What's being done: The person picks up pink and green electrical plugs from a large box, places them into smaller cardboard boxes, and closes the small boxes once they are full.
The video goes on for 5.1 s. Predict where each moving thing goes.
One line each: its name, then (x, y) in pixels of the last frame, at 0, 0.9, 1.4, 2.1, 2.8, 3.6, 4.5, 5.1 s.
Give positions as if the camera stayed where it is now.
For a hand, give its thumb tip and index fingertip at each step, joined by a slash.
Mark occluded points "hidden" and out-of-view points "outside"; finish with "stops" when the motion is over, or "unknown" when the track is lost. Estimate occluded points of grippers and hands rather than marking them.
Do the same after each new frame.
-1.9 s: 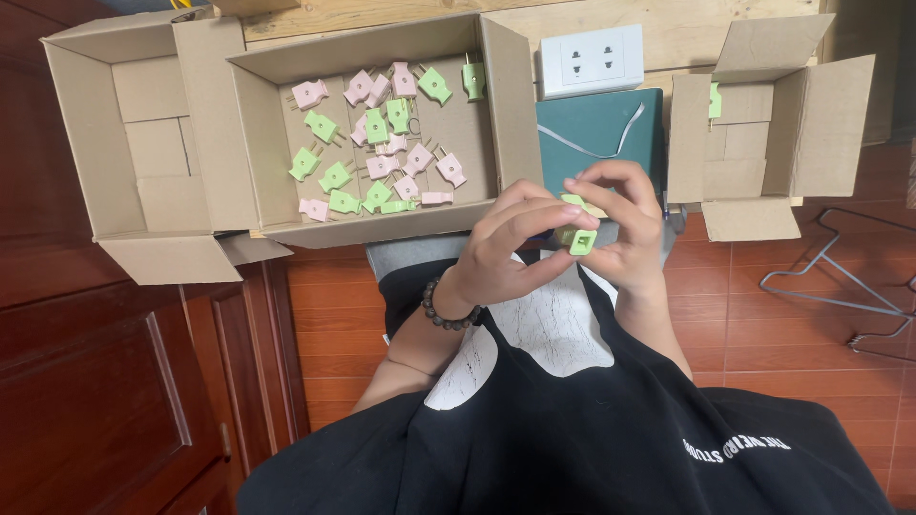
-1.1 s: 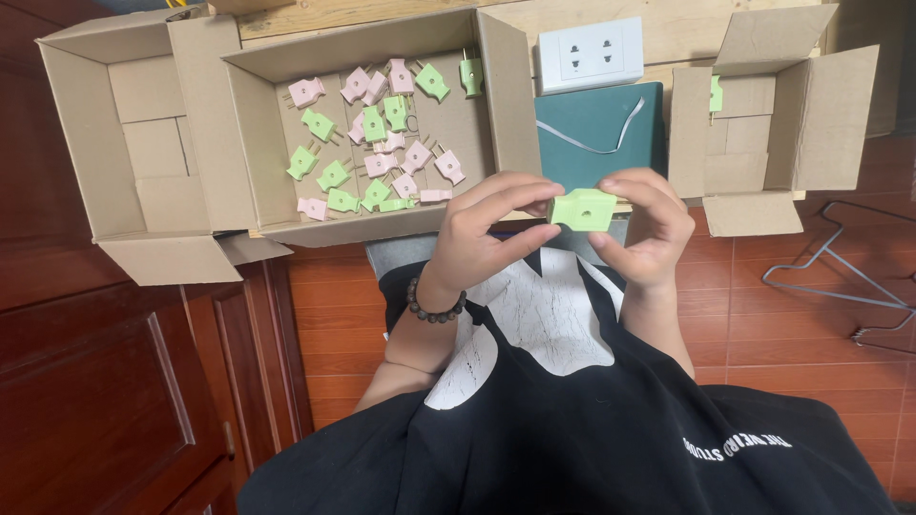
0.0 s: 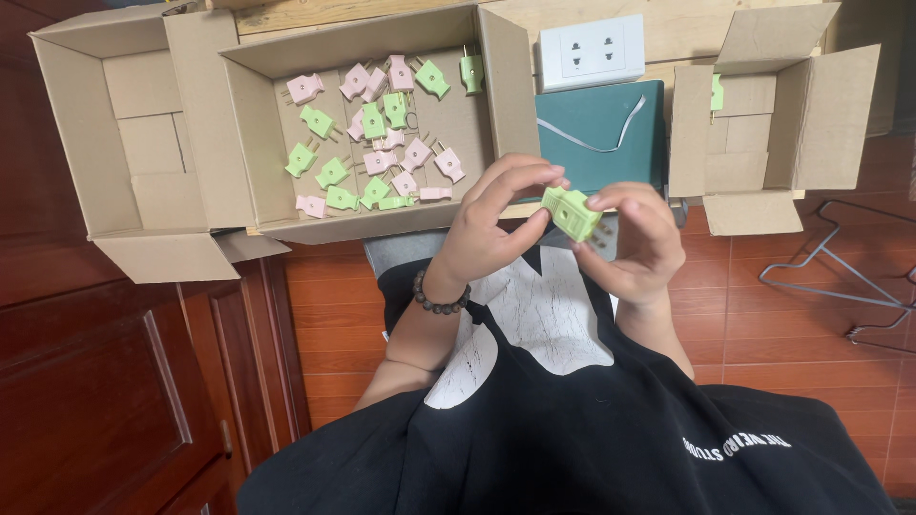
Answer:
green plug: (571, 213) (572, 215) (574, 201) (592, 59) hidden hidden hidden hidden
left hand: (549, 205)/(560, 171) (554, 231)/(545, 175) (553, 215)/(558, 196) (577, 79)/(559, 63) (587, 38)/(586, 47) (588, 27)/(616, 5) (622, 33)/(632, 37) (621, 44)/(623, 18)
right hand: (571, 240)/(623, 201) (579, 234)/(625, 162) (581, 220)/(617, 181) (607, 86)/(633, 44) (583, 92)/(596, 60) (583, 103)/(595, 58) (576, 101)/(595, 83) (580, 107)/(595, 82)

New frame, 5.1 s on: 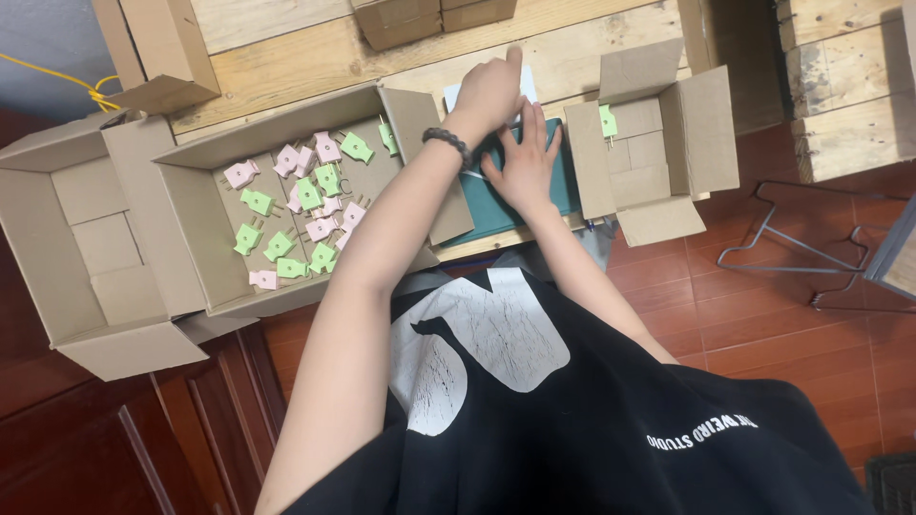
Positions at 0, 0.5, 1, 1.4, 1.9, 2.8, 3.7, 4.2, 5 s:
green plug: hidden (512, 160) (636, 121) (621, 118) (595, 136) stops
green plug: (356, 147) (356, 147) (356, 147) (356, 147) (356, 147) (396, 172) (469, 269) (468, 271) (462, 270)
left hand: (513, 95)/(509, 74) (519, 173)/(526, 137) (437, 243)/(438, 216) (420, 250)/(420, 229) (370, 234)/(374, 218) (380, 196)/(379, 169) (442, 275)/(438, 258) (439, 303)/(429, 270) (437, 276)/(436, 250)
right hand: (487, 155)/(496, 132) (518, 169)/(527, 140) (637, 117)/(647, 110) (627, 115)/(633, 118) (621, 121)/(619, 114) (512, 218)/(512, 209) (471, 292)/(482, 262) (473, 295)/(481, 247) (455, 301)/(461, 266)

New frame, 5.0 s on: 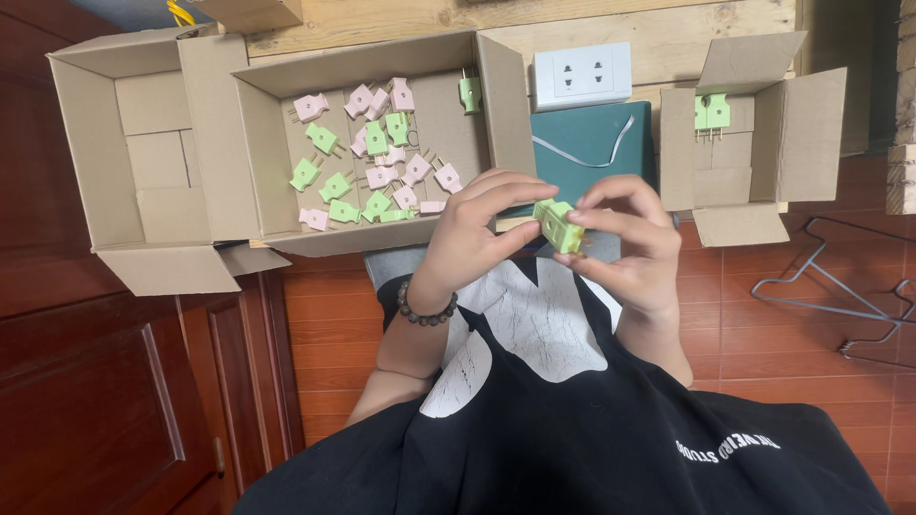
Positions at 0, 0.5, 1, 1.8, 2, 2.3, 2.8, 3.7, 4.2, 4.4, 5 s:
left hand: (541, 222)/(552, 192) (546, 242)/(547, 214) (558, 237)/(559, 197) (550, 244)/(539, 213) (550, 237)/(541, 195) (547, 228)/(554, 190) (547, 248)/(540, 200) (574, 248)/(570, 200) (542, 220)/(555, 214) (551, 228)/(561, 208) (559, 242)/(569, 204)
right hand: (553, 252)/(573, 213) (547, 228)/(563, 191) (548, 232)/(568, 186) (567, 240)/(574, 215) (567, 229)/(578, 203) (553, 249)/(568, 223) (571, 241)/(587, 210) (556, 225)/(570, 196) (576, 235)/(591, 229) (580, 229)/(595, 210) (570, 253)/(586, 189)

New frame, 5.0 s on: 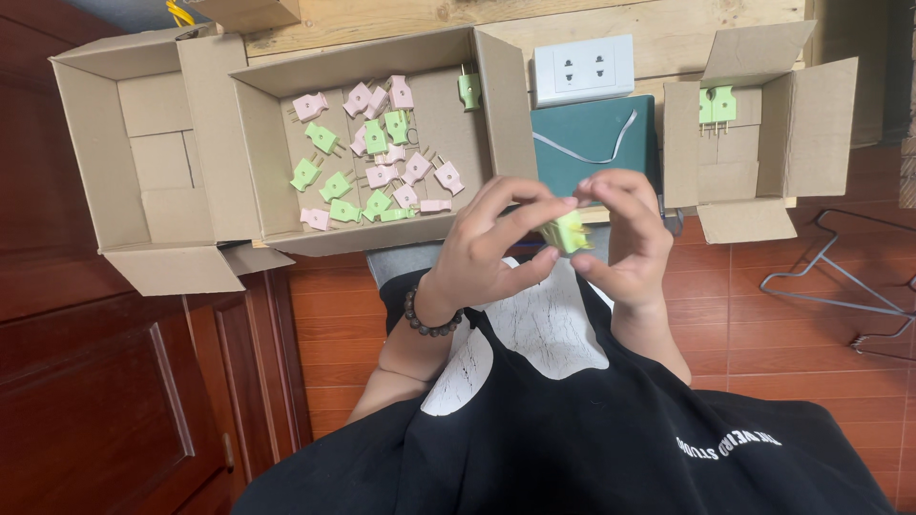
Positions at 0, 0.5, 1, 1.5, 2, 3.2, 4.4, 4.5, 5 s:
green plug: (564, 230) (563, 242) (561, 218) (572, 63) hidden hidden (595, 154) (593, 174) (612, 222)
left hand: (560, 241)/(570, 203) (567, 243)/(565, 216) (563, 243)/(561, 196) (554, 65)/(552, 66) (568, 60)/(577, 69) (601, 51)/(612, 56) (595, 179)/(621, 119) (591, 200)/(612, 136) (602, 240)/(608, 201)
right hand: (572, 253)/(587, 186) (543, 241)/(552, 203) (572, 240)/(581, 195) (576, 100)/(599, 61) (577, 101)/(585, 78) (575, 106)/(586, 89) (590, 170)/(602, 137) (590, 192)/(603, 155) (605, 246)/(619, 208)

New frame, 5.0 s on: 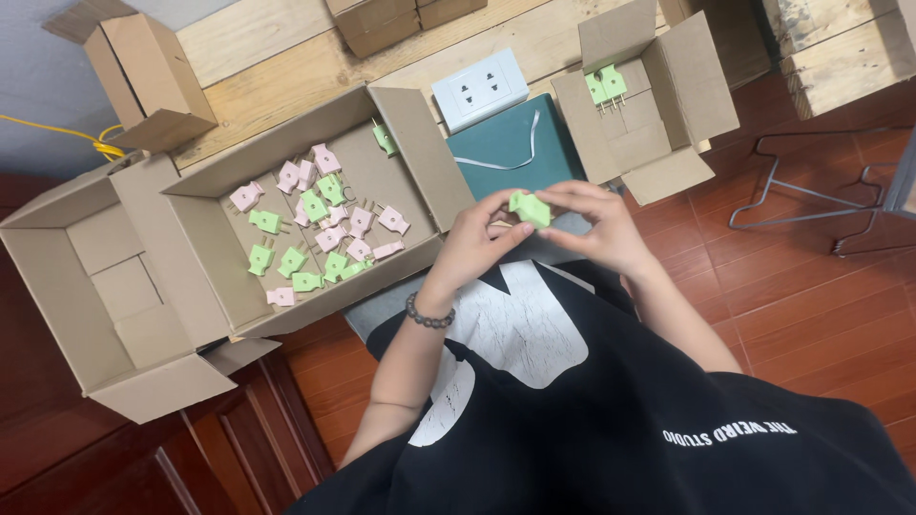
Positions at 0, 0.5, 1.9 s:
green plug: (530, 209) (630, 71) (607, 76)
left hand: (532, 227)/(527, 191) (504, 244)/(510, 221) (366, 201)/(369, 181)
right hand: (538, 231)/(536, 194) (655, 91)/(653, 90) (591, 154)/(606, 133)

